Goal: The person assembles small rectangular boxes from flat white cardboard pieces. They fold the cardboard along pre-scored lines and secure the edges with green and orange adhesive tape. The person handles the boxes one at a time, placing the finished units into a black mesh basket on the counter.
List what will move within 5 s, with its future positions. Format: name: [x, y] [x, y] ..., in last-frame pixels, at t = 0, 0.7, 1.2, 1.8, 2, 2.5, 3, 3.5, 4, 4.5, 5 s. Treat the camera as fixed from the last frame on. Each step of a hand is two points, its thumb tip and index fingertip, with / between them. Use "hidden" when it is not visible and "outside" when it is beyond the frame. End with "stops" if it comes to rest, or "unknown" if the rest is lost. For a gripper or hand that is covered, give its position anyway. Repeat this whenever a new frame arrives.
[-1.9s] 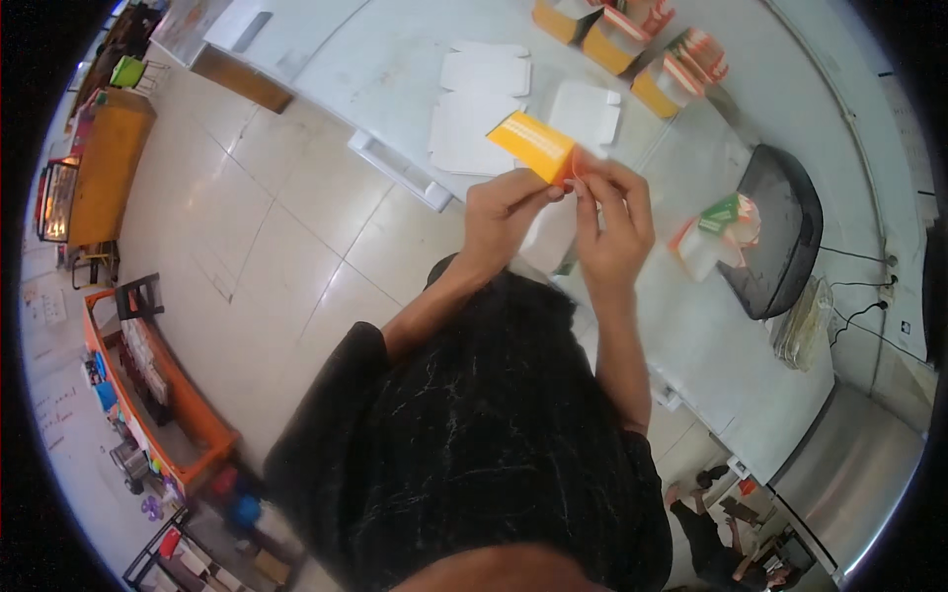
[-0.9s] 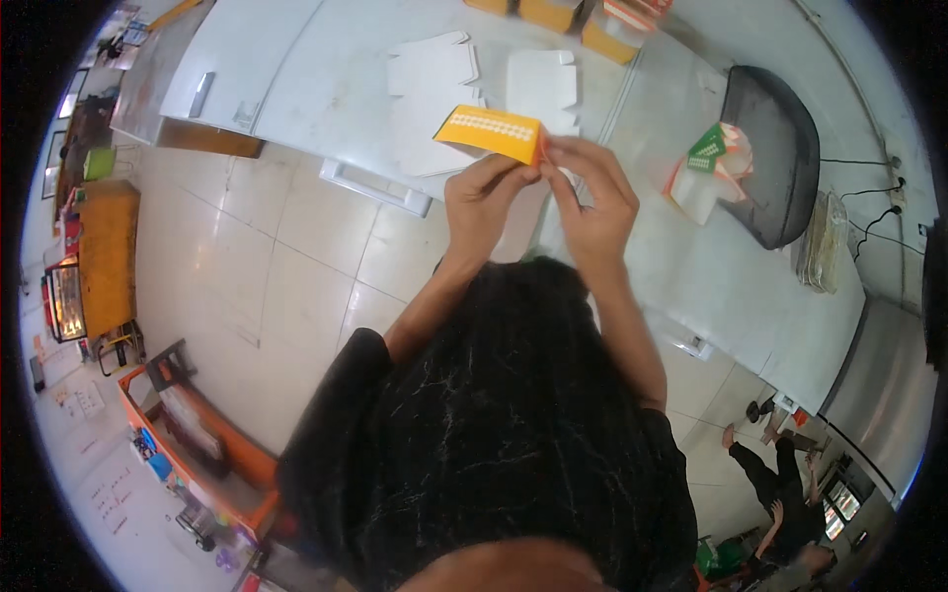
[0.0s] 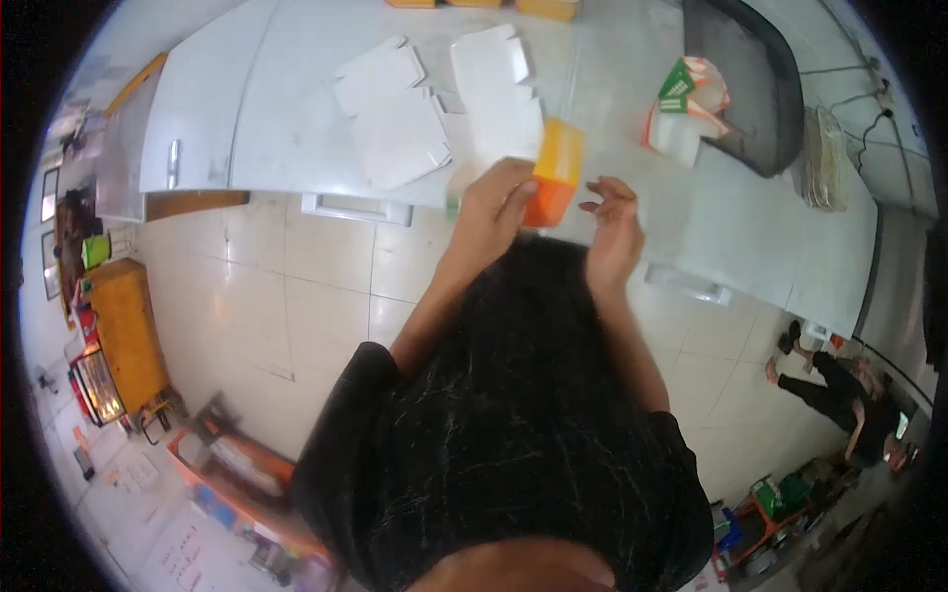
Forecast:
folded yellow, orange and green cardboard box: [539, 181] [619, 263] [609, 258] [625, 240] [605, 233] [646, 230] [689, 205] [692, 99] [675, 86] [673, 106] [681, 143]
stack of nested orange and green boxes: [686, 110] [686, 110] [686, 110] [686, 110] [686, 110] [686, 110] [686, 110] [686, 110] [675, 70] [670, 96] [678, 133]
left hand: [531, 186]/[539, 177] [589, 265]/[584, 273] [608, 212]/[599, 213] [587, 174]/[586, 190] [563, 154]/[567, 173] [589, 191]/[603, 202] [635, 165]/[627, 172] [644, 93]/[644, 82] [627, 87]/[622, 75] [628, 114]/[620, 81] [640, 144]/[622, 123]
right hand: [623, 204]/[601, 181] [645, 222]/[637, 218] [624, 235]/[619, 233] [642, 200]/[628, 208] [613, 202]/[598, 205] [653, 211]/[634, 220] [676, 202]/[669, 200] [683, 104]/[677, 103] [677, 92]/[670, 94] [676, 107]/[670, 114] [684, 144]/[669, 147]

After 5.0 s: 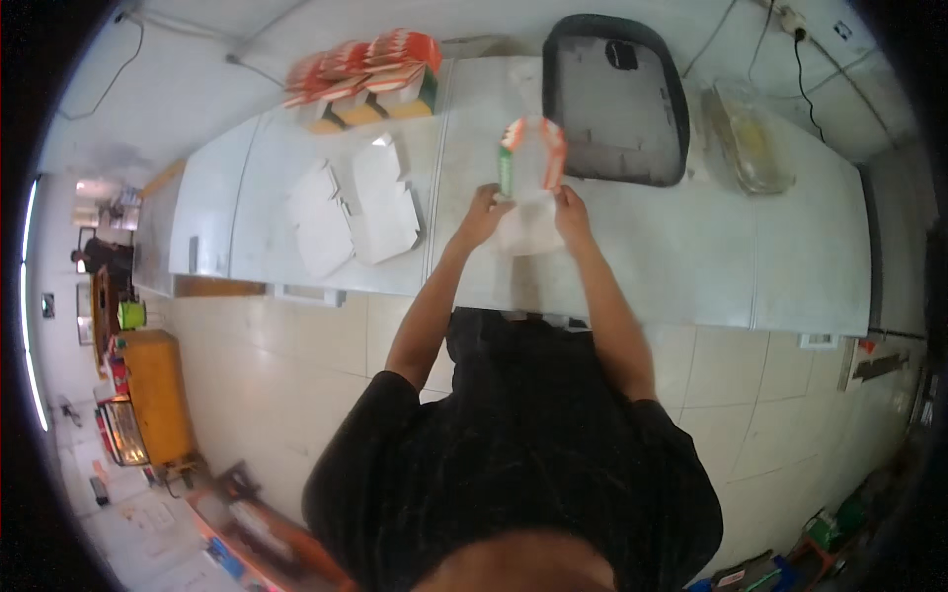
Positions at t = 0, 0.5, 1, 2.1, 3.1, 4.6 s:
folded yellow, orange and green cardboard box: [530, 186] [528, 174] [529, 173] [531, 176] [511, 184] [511, 184]
stack of nested orange and green boxes: [530, 178] [530, 166] [533, 165] [535, 171] [510, 181] [510, 181]
left hand: [511, 201]/[502, 187] [526, 219]/[509, 186] [525, 225]/[518, 182] [526, 201]/[516, 184] [405, 234]/[410, 226] [379, 246]/[377, 238]
right hand: [557, 186]/[552, 194] [563, 164]/[565, 164] [565, 162]/[562, 160] [566, 195]/[573, 190] [464, 268]/[471, 265] [417, 229]/[417, 230]

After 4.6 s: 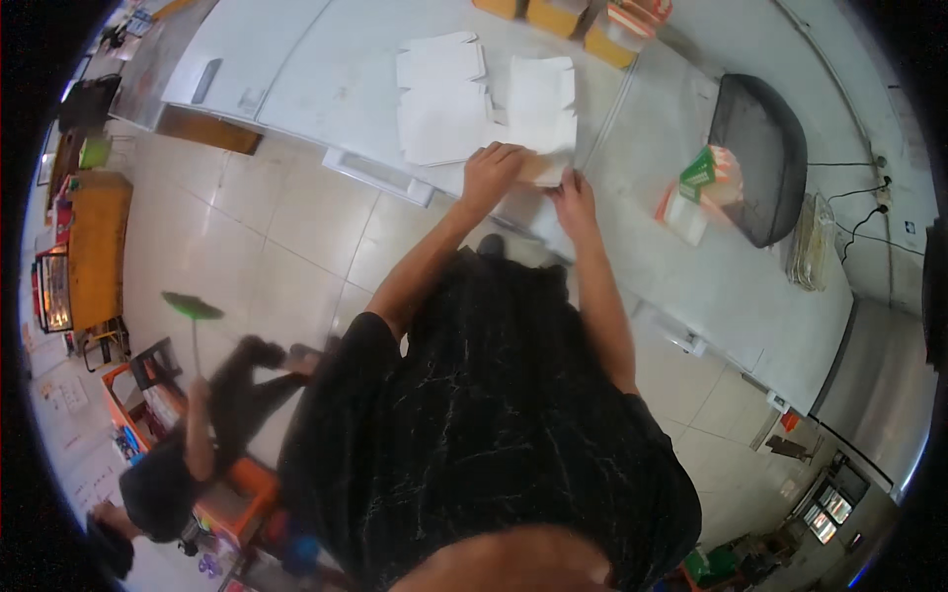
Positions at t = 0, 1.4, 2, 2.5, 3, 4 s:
white cardboard box blank with printed underside: [541, 121] [525, 93] [497, 86] [467, 97] [417, 93] [416, 197]
left hand: [521, 164]/[527, 155] [521, 179]/[519, 166] [514, 178]/[521, 160] [504, 182]/[506, 163] [497, 176]/[498, 165] [461, 176]/[470, 187]
right hand: [564, 166]/[553, 165] [543, 174]/[552, 165] [539, 172]/[543, 168] [522, 177]/[525, 172] [506, 182]/[506, 171] [495, 205]/[479, 184]

